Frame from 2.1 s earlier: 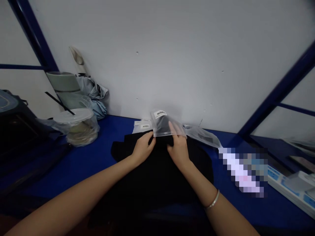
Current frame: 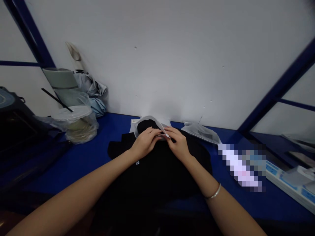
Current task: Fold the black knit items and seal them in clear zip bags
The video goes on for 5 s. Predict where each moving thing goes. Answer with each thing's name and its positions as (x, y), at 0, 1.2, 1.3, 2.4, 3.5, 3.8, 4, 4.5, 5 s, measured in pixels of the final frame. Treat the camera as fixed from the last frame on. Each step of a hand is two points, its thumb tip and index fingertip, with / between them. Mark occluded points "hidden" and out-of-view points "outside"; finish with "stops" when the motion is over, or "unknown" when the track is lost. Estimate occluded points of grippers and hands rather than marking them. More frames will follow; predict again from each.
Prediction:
clear zip bag: (149, 125) (155, 129) (156, 129) (156, 129) (160, 130) stops
black knit item: (147, 127) (155, 129) (155, 129) (155, 129) (159, 130) stops
left hand: (159, 137)/(163, 132) (154, 132)/(155, 131) (154, 133)/(156, 134) (160, 138)/(162, 135) (155, 134)/(154, 137) (155, 135)/(157, 137) (155, 136)/(158, 136) (156, 136)/(160, 135) (147, 131)/(149, 130)
right hand: (166, 136)/(161, 132) (168, 135)/(164, 131) (165, 136)/(161, 133) (164, 137)/(160, 136) (163, 137)/(161, 137) (163, 137)/(160, 136) (162, 137)/(159, 137) (164, 136)/(162, 138) (171, 132)/(169, 134)

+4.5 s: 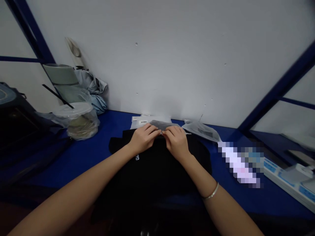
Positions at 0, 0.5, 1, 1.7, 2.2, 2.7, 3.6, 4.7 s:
clear zip bag: (162, 127) (161, 126) (163, 123) (195, 123) (193, 122) (192, 119) stops
black knit item: (161, 127) (161, 127) (163, 124) (194, 124) (192, 122) stops
black knit item: (159, 160) (159, 160) (159, 160) (159, 160) (159, 160) (159, 160) (161, 143) (162, 140)
left hand: (156, 133)/(161, 132) (148, 128)/(150, 127) (147, 129)/(147, 122) (149, 131)/(150, 129) (159, 138)/(153, 142) (161, 178)/(155, 171) (143, 138)/(149, 129) (148, 131)/(145, 130)
right hand: (164, 133)/(163, 135) (172, 129)/(169, 131) (175, 130)/(169, 121) (196, 134)/(197, 122) (196, 134)/(199, 120) (164, 147)/(171, 147) (188, 129)/(185, 132) (187, 133)/(189, 134)

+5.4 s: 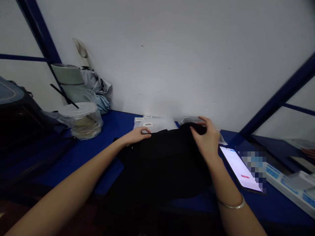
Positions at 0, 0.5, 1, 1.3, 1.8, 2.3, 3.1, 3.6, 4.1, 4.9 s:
black knit item: (165, 144) (159, 143) (161, 135) (164, 134) (157, 127) (158, 136) (179, 125) (189, 124) (152, 130) (158, 131)
clear zip bag: (158, 125) (158, 125) (158, 125) (158, 125) (158, 125) (158, 125) (158, 125) (158, 124) (167, 119) (159, 116)
left hand: (153, 136)/(151, 135) (152, 137)/(151, 134) (152, 135)/(151, 132) (153, 134)/(151, 133) (151, 129)/(155, 131) (157, 131)/(159, 133) (151, 133)/(153, 133) (150, 129)/(150, 133) (151, 128)/(155, 122) (149, 133)/(158, 119)
right hand: (192, 129)/(196, 119) (175, 139)/(181, 134) (178, 137)/(179, 126) (180, 136)/(179, 125) (154, 151)/(147, 140) (165, 147)/(150, 141) (179, 133)/(181, 123) (185, 131)/(196, 120) (157, 142)/(146, 141) (163, 135)/(157, 125)

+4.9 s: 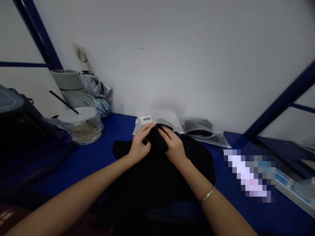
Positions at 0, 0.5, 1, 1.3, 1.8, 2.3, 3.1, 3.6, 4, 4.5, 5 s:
black knit item: (157, 138) (166, 135) (170, 132) (172, 131) (153, 128) (147, 131) (158, 130) (159, 130) (159, 129) (158, 129) (156, 131)
clear zip bag: (159, 120) (163, 125) (170, 132) (173, 133) (154, 128) (149, 131) (157, 128) (159, 128) (158, 128) (159, 128) (157, 130)
left hand: (149, 138)/(158, 124) (154, 145)/(169, 135) (161, 149)/(166, 144) (162, 148)/(165, 149) (156, 135)/(158, 140) (161, 144)/(162, 141) (154, 133)/(154, 133) (157, 135)/(157, 130) (157, 134)/(157, 131) (150, 129)/(148, 128) (137, 125)/(137, 123)
right hand: (164, 140)/(158, 130) (170, 140)/(165, 128) unknown

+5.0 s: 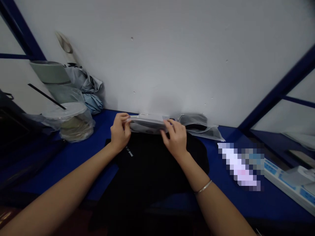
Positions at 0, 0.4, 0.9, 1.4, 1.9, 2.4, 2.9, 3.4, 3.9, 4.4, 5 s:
black knit item: (149, 126) (158, 121) (198, 116) stops
clear zip bag: (149, 125) (158, 121) (197, 116) stops
black knit item: (154, 163) (154, 163) (154, 163) (154, 163) (154, 163) (151, 159) (156, 149) (159, 151) (164, 147) (163, 143) (149, 147)
left hand: (129, 120)/(129, 119) (134, 125)/(136, 125) (152, 141)/(148, 144) (158, 166)/(142, 161) (149, 170)/(140, 167) (144, 151)/(139, 155) unknown
right hand: (165, 129)/(164, 122) (176, 126)/(169, 122) (205, 129)/(204, 120) (180, 126)/(177, 124) (169, 133)/(168, 133) (174, 179)/(172, 161) (183, 137)/(184, 143) (192, 155)/(198, 157) (196, 139)/(200, 137) (194, 122)/(201, 118) (170, 138)/(173, 129)

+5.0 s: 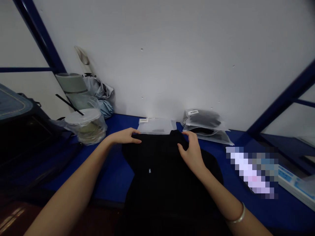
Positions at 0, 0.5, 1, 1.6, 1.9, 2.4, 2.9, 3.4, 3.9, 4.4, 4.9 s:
black knit item: (158, 150) (156, 145) (168, 137) (163, 142) (159, 146) (162, 147) (170, 151) (178, 135) (199, 127) (151, 142) (159, 137)
clear zip bag: (157, 127) (157, 127) (157, 127) (157, 127) (157, 127) (157, 127) (157, 127) (154, 127) (160, 130) (163, 129) (166, 127)
left hand: (142, 143)/(142, 141) (144, 134)/(142, 132) (151, 134)/(155, 130) (155, 139)/(158, 131) (151, 140)/(155, 130) (156, 133)/(156, 130) (146, 132)/(146, 132) (143, 130)/(146, 129) (147, 133)/(153, 129) unknown
right hand: (179, 142)/(181, 133) (174, 143)/(179, 133) (182, 143)/(178, 133) (166, 167)/(154, 160) (181, 148)/(165, 138) (170, 156)/(160, 149) (174, 161)/(157, 147) (180, 143)/(184, 128) (196, 134)/(207, 123) (157, 152)/(148, 148) (166, 143)/(158, 132)

